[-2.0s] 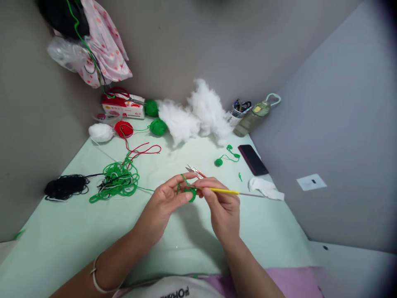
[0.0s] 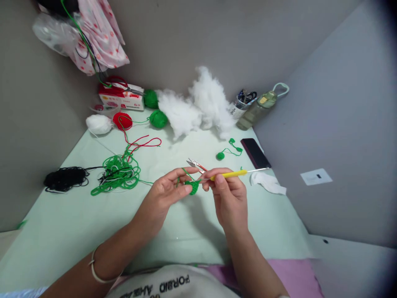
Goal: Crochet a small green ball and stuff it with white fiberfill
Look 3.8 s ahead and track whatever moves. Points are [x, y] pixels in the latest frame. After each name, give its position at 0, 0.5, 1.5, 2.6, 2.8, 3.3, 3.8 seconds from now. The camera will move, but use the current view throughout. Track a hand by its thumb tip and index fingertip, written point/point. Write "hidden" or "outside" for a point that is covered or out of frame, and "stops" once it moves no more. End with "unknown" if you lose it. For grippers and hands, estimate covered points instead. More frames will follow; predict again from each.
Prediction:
yellow-handled crochet hook: [231, 175] [205, 220] [229, 181] [239, 187] [231, 186] [227, 185] [233, 178]
small green crochet piece: [192, 187] [184, 186] [192, 187] [187, 185] stops
right hand: [216, 174]/[206, 179] [198, 194]/[187, 188] [211, 178]/[202, 179] [217, 184]/[207, 183] [209, 183]/[199, 182] [211, 181]/[202, 182] [219, 177]/[206, 180]

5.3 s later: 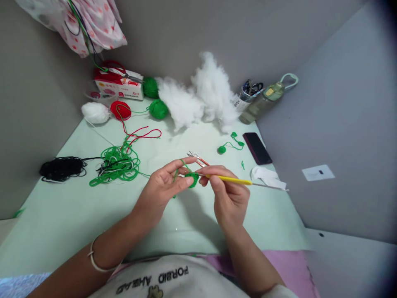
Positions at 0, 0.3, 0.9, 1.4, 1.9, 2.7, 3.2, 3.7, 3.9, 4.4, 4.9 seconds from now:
yellow-handled crochet hook: [233, 180] [239, 188] [235, 169] [238, 198] [236, 177] [235, 172] [240, 184] [222, 217] [201, 214] [231, 179] [229, 173]
right hand: [210, 177]/[201, 175] [212, 179]/[203, 175] [222, 168]/[211, 172] [209, 188]/[199, 182] [219, 173]/[208, 173] [217, 170]/[207, 170] [217, 180]/[206, 177] [200, 193]/[192, 186] [195, 188]/[184, 182] [210, 175]/[200, 174] [217, 170]/[208, 173]

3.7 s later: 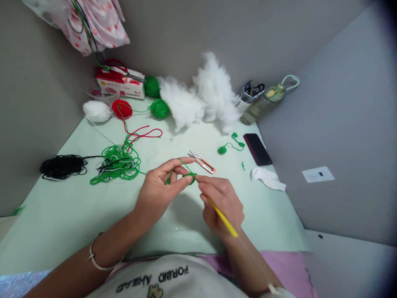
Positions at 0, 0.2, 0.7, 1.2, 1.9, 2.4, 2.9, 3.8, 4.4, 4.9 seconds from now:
yellow-handled crochet hook: [223, 218] [202, 214] [232, 180] [230, 174] [230, 171] [234, 173] [247, 172] [231, 183] [363, 209] [334, 214]
small green crochet piece: [190, 177] [192, 176] [194, 179] [196, 183] [193, 175] [198, 181] [197, 179] [203, 188] [396, 235] [353, 232]
tangled green yarn: [118, 163] [118, 163] [118, 163] [118, 163] [118, 163] [118, 163] [118, 163] [118, 163] [112, 165] [81, 136]
left hand: [194, 176]/[194, 163] [195, 174]/[195, 158] [197, 176]/[197, 157] [201, 182]/[202, 161] [200, 173]/[196, 154] [203, 174]/[197, 151] [202, 176]/[198, 156] [209, 184]/[202, 156] [121, 146]/[121, 143] unknown
right hand: [202, 194]/[194, 186] [196, 188]/[186, 182] [211, 176]/[201, 175] [218, 171]/[209, 173] [213, 168]/[204, 169] [220, 170]/[209, 170] [231, 168]/[220, 171] [213, 177]/[207, 178] [350, 193]/[395, 210] [341, 213]/[360, 216]

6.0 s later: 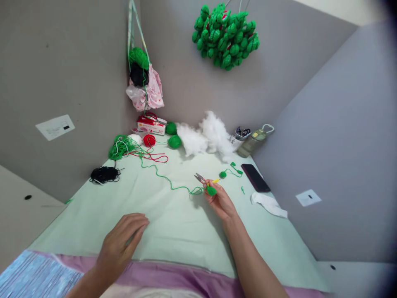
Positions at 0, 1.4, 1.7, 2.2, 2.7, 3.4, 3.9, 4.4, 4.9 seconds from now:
yellow-handled crochet hook: [215, 182] [226, 192] [263, 228] [283, 239] [272, 256] [240, 233] [229, 218] [209, 245] [227, 219]
small green crochet piece: [211, 190] [217, 205] [243, 248] [265, 260] [236, 242] [207, 228] [196, 216] [194, 223] [197, 217]
left hand: [144, 227]/[150, 224] [161, 205]/[173, 195] [207, 186]/[217, 186] [182, 171]/[213, 200] [230, 238]/[231, 213] [211, 231]/[207, 195] [200, 214]/[195, 191] [199, 210]/[199, 195] [202, 212]/[199, 194]
right hand: [208, 182]/[208, 182] [217, 191]/[214, 193] [249, 225]/[238, 228] [270, 237]/[259, 241] [242, 234]/[240, 232] [218, 225]/[214, 223] [214, 214]/[207, 213] [201, 221]/[195, 214] [211, 213]/[204, 210]

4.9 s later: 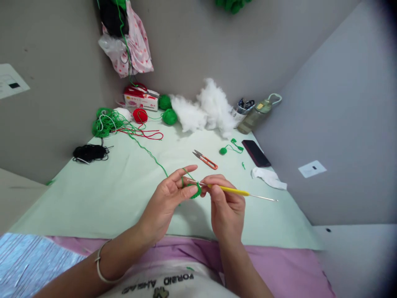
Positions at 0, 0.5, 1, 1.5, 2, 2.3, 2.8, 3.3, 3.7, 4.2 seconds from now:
yellow-handled crochet hook: [231, 190] [232, 180] [241, 197] [228, 215] [237, 219] [237, 219] [242, 205] [236, 198] [241, 200] [239, 186]
left hand: [201, 184]/[198, 167] [197, 184]/[197, 168] [195, 187]/[195, 169] [203, 188]/[202, 173] [196, 183]/[196, 170] [195, 184]/[194, 171] [197, 185]/[199, 175] [201, 187]/[203, 177] [202, 189]/[203, 179] [203, 192]/[202, 172]
right hand: [212, 185]/[205, 183] [223, 177]/[214, 181] [220, 190]/[209, 189] [207, 196]/[199, 188] [212, 202]/[205, 196] [213, 203]/[206, 195] [219, 199]/[211, 196] [217, 191]/[209, 190] [221, 193]/[212, 191] [229, 184]/[219, 190]

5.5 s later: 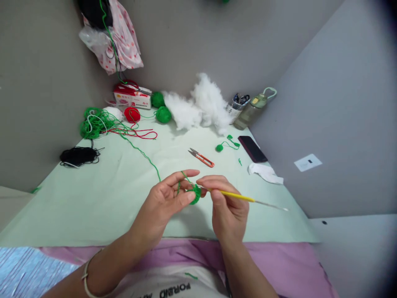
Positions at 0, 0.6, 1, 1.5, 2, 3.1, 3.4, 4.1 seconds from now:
yellow-handled crochet hook: [236, 195] [225, 192] [228, 182] [232, 212] [229, 191] [233, 186] [232, 182] [241, 195]
small green crochet piece: [195, 195] [193, 193] [192, 193] [187, 190] [193, 195] [194, 194] [192, 193] [188, 193]
right hand: [215, 189]/[206, 189] [209, 187]/[201, 186] [218, 179]/[209, 185] [206, 198]/[195, 194] [212, 186]/[204, 187] [217, 184]/[208, 187] [220, 180]/[209, 185] [218, 191]/[208, 189]

